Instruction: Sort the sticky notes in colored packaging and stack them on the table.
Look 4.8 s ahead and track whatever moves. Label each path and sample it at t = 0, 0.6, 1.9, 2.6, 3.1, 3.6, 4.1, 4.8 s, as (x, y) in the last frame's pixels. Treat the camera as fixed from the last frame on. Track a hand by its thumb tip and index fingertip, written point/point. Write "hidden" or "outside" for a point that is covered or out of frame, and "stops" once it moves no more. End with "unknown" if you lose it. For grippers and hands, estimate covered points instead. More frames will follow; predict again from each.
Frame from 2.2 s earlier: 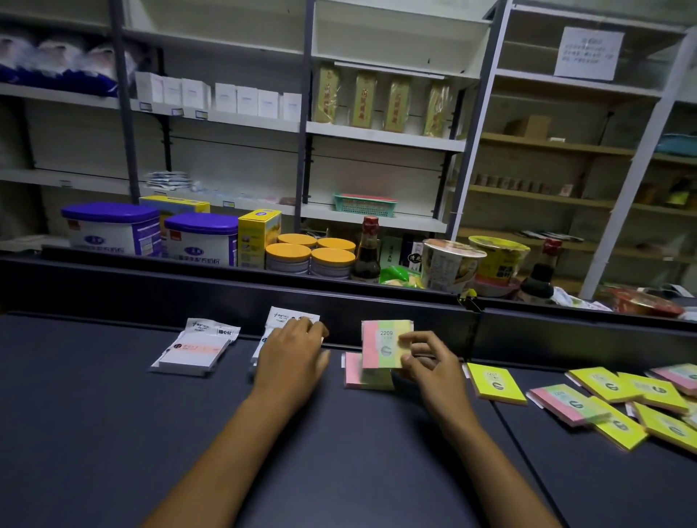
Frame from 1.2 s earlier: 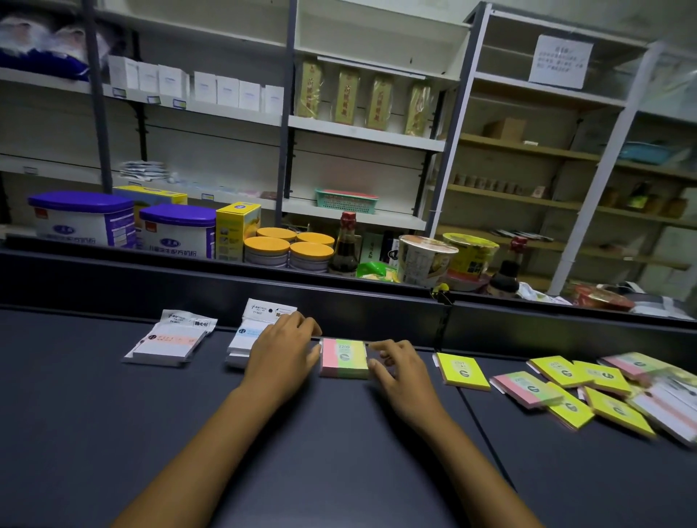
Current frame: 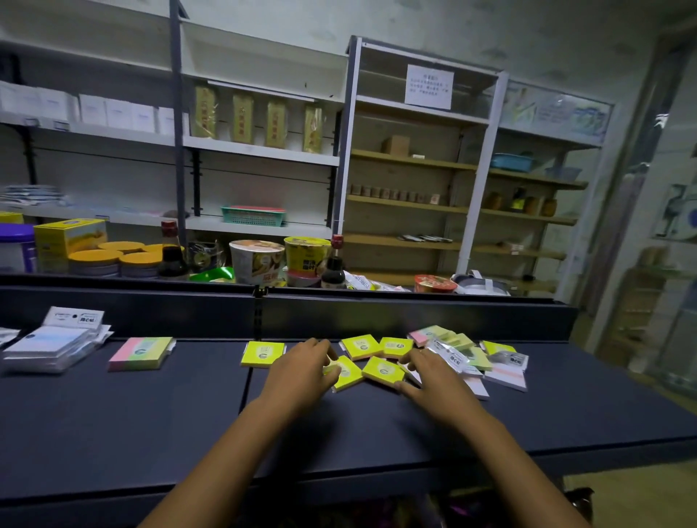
yellow sticky note pack: (360, 346) (360, 346) (357, 314) (353, 302) (352, 320) (281, 339) (148, 323) (194, 335)
yellow sticky note pack: (396, 347) (396, 347) (392, 345) (399, 315) (433, 327) (382, 343) (254, 311) (244, 291)
left hand: (341, 360)/(336, 351) (360, 352)/(341, 326) (351, 334)/(346, 294) (352, 326)/(340, 284) (349, 346)/(333, 297) (269, 363)/(261, 310) (141, 341)/(143, 297) (194, 341)/(198, 312)
right hand: (394, 379)/(400, 361) (395, 341)/(398, 330) (390, 355)/(403, 334) (387, 334)/(412, 307) (416, 333)/(438, 323) (392, 354)/(395, 339) (266, 321)/(276, 313) (256, 303)/(264, 297)

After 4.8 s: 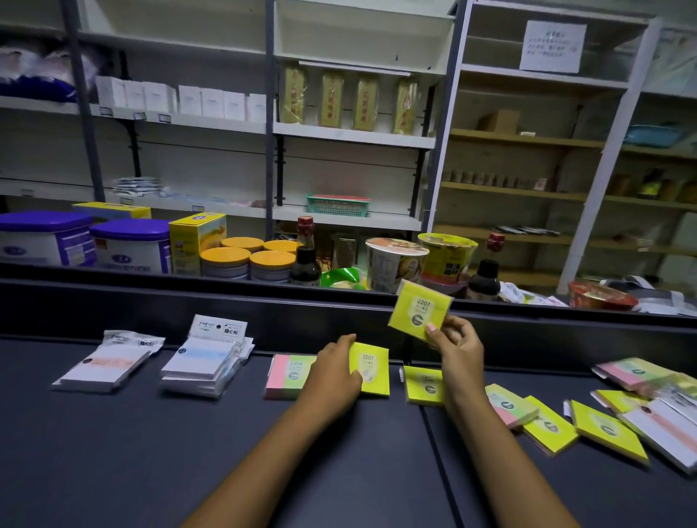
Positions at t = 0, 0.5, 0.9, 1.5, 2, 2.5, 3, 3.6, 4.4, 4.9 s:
yellow sticky note pack: (369, 368) (371, 378) (365, 387) (365, 387) hidden hidden hidden hidden hidden hidden
yellow sticky note pack: (420, 311) (416, 315) (409, 322) (363, 362) (365, 374) (387, 376) stops
yellow sticky note pack: (426, 385) (426, 385) (426, 385) (426, 385) (426, 385) (426, 385) (434, 383) (487, 361) (445, 395) (428, 388)
pink, green and yellow sticky note pack: (509, 405) (509, 405) (509, 405) (509, 405) (509, 405) (509, 405) (509, 405) (509, 405) (496, 399) (486, 369)
left hand: (357, 370)/(353, 331) (356, 376)/(346, 349) (360, 355)/(358, 336) (320, 344)/(317, 325) (321, 347)/(322, 331) (404, 372)/(402, 344) (442, 403)/(424, 352) (504, 393)/(488, 333) (450, 431)/(428, 351) (414, 408)/(403, 345)
right hand: (427, 325)/(437, 318) (428, 326)/(437, 316) (421, 331)/(432, 321) (379, 365)/(373, 352) (378, 375)/(372, 367) (468, 366)/(464, 356) (524, 363)/(519, 353) (546, 380)/(542, 370) (500, 429)/(520, 387) (517, 385)/(525, 379)

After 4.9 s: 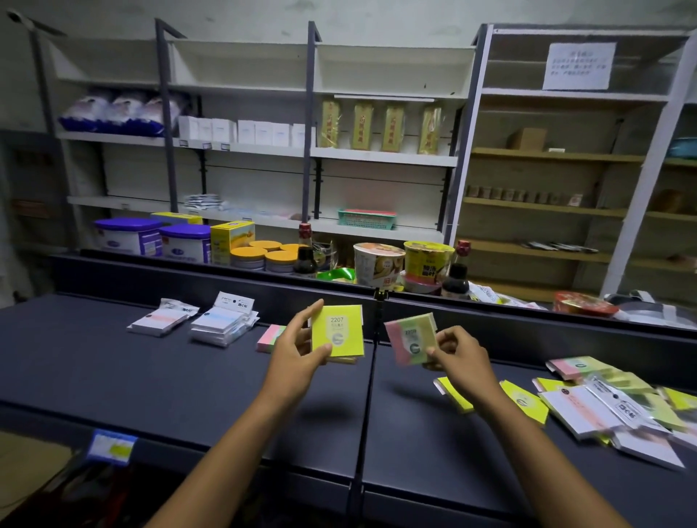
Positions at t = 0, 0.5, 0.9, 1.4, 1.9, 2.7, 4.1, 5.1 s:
yellow sticky note pack: (338, 331) (307, 318) (339, 332) (341, 338) stops
pink, green and yellow sticky note pack: (412, 339) (380, 301) (390, 293) (384, 296) (324, 302) (286, 334) stops
left hand: (329, 344)/(325, 303) (299, 331)/(298, 292) (334, 335)/(331, 304) (336, 336)/(331, 319) (264, 309)/(262, 298) (245, 316)/(245, 305) (553, 419)/(541, 392) (570, 403)/(563, 379)
right hand: (430, 351)/(435, 345) (388, 313)/(394, 309) (394, 305)/(401, 301) (389, 307)/(395, 302) (327, 307)/(325, 296) (285, 330)/(288, 325) (624, 463)/(635, 437) (656, 411)/(665, 405)

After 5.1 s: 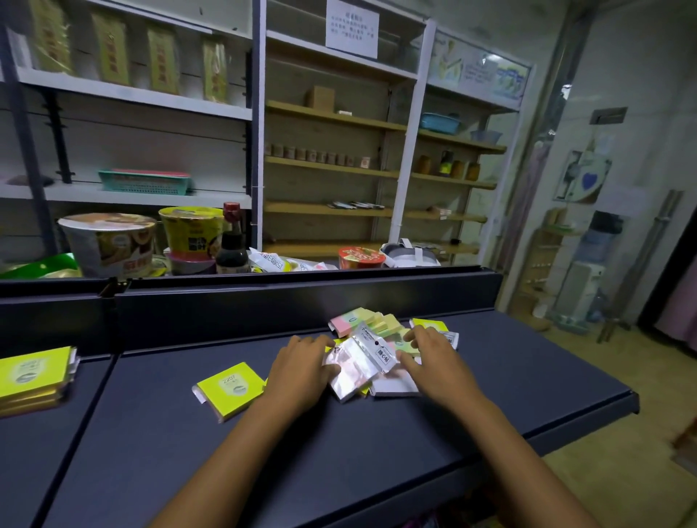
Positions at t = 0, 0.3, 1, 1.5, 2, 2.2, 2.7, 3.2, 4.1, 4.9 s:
white sticky note pack with pink stripe: (357, 363) (341, 338) (296, 294) (289, 294) (199, 322) (71, 369) outside outside outside outside
pink, green and yellow sticky note pack: (352, 320) (351, 320) (349, 319) (349, 316) (293, 327) (233, 354) (20, 444) outside outside outside
left hand: (338, 363)/(333, 340) (322, 339)/(324, 331) (287, 310)/(282, 303) (282, 312)/(275, 305) (178, 351)/(152, 333) (24, 427)/outside outside outside outside outside
right hand: (399, 349)/(406, 340) (395, 321)/(398, 321) (342, 317)/(370, 310) (355, 314)/(362, 303) (310, 344)/(316, 326) (251, 384)/(258, 356) (27, 492)/(16, 456) outside outside outside

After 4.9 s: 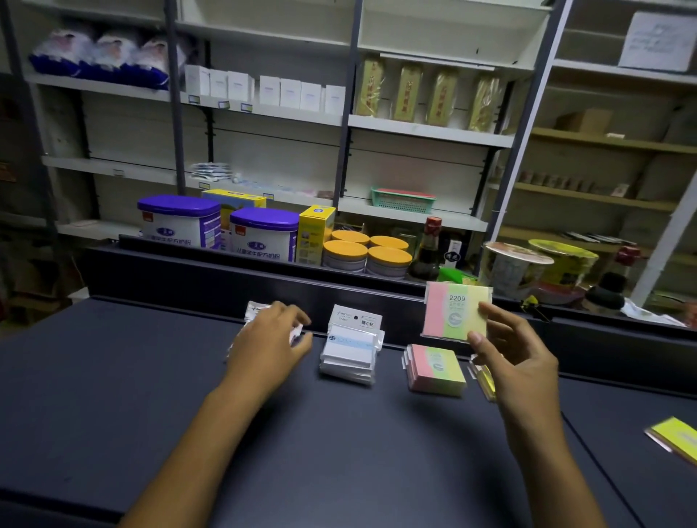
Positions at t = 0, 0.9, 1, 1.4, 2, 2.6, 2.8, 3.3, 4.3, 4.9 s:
pink, green and yellow sticky note pack: (456, 311) (441, 352) (438, 353) (433, 356) (426, 353) stops
left hand: (309, 330)/(306, 318) (395, 327)/(390, 318) (395, 328)/(392, 322) (414, 343)/(413, 334) (585, 407)/(565, 379) outside outside outside outside outside
right hand: (471, 333)/(483, 304) (458, 358)/(462, 347) (459, 360)/(458, 350) (462, 364)/(458, 348) (662, 448)/(664, 410) outside outside outside outside outside

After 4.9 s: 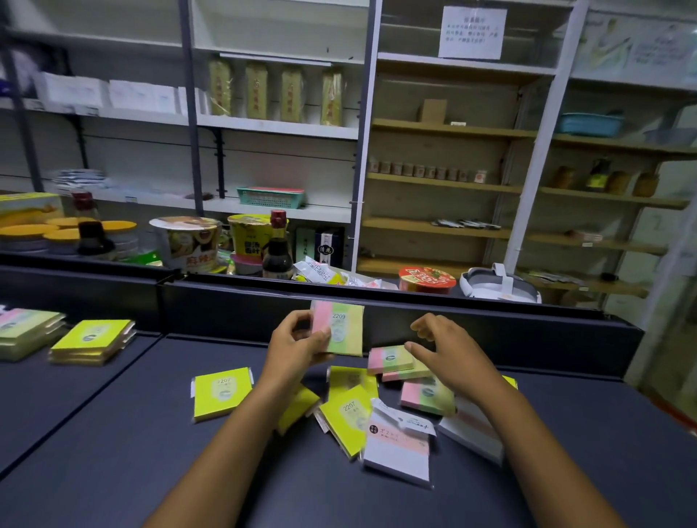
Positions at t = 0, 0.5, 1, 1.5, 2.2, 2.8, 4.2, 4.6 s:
pink, green and yellow sticky note pack: (337, 328) (333, 320) (330, 317) (271, 344) outside outside outside outside
pink, green and yellow sticky note pack: (391, 358) (389, 359) (391, 342) (371, 367) (116, 426) (14, 363) (8, 255) outside
left hand: (327, 331)/(323, 319) (324, 322)/(317, 311) (321, 320)/(313, 309) (248, 369)/(247, 339) outside outside outside outside
right hand: (405, 340)/(411, 327) (381, 374)/(401, 338) (383, 368)/(402, 325) (372, 409)/(388, 337) (119, 481)/(144, 400) (29, 410)/(36, 335) (10, 282)/(13, 242) outside

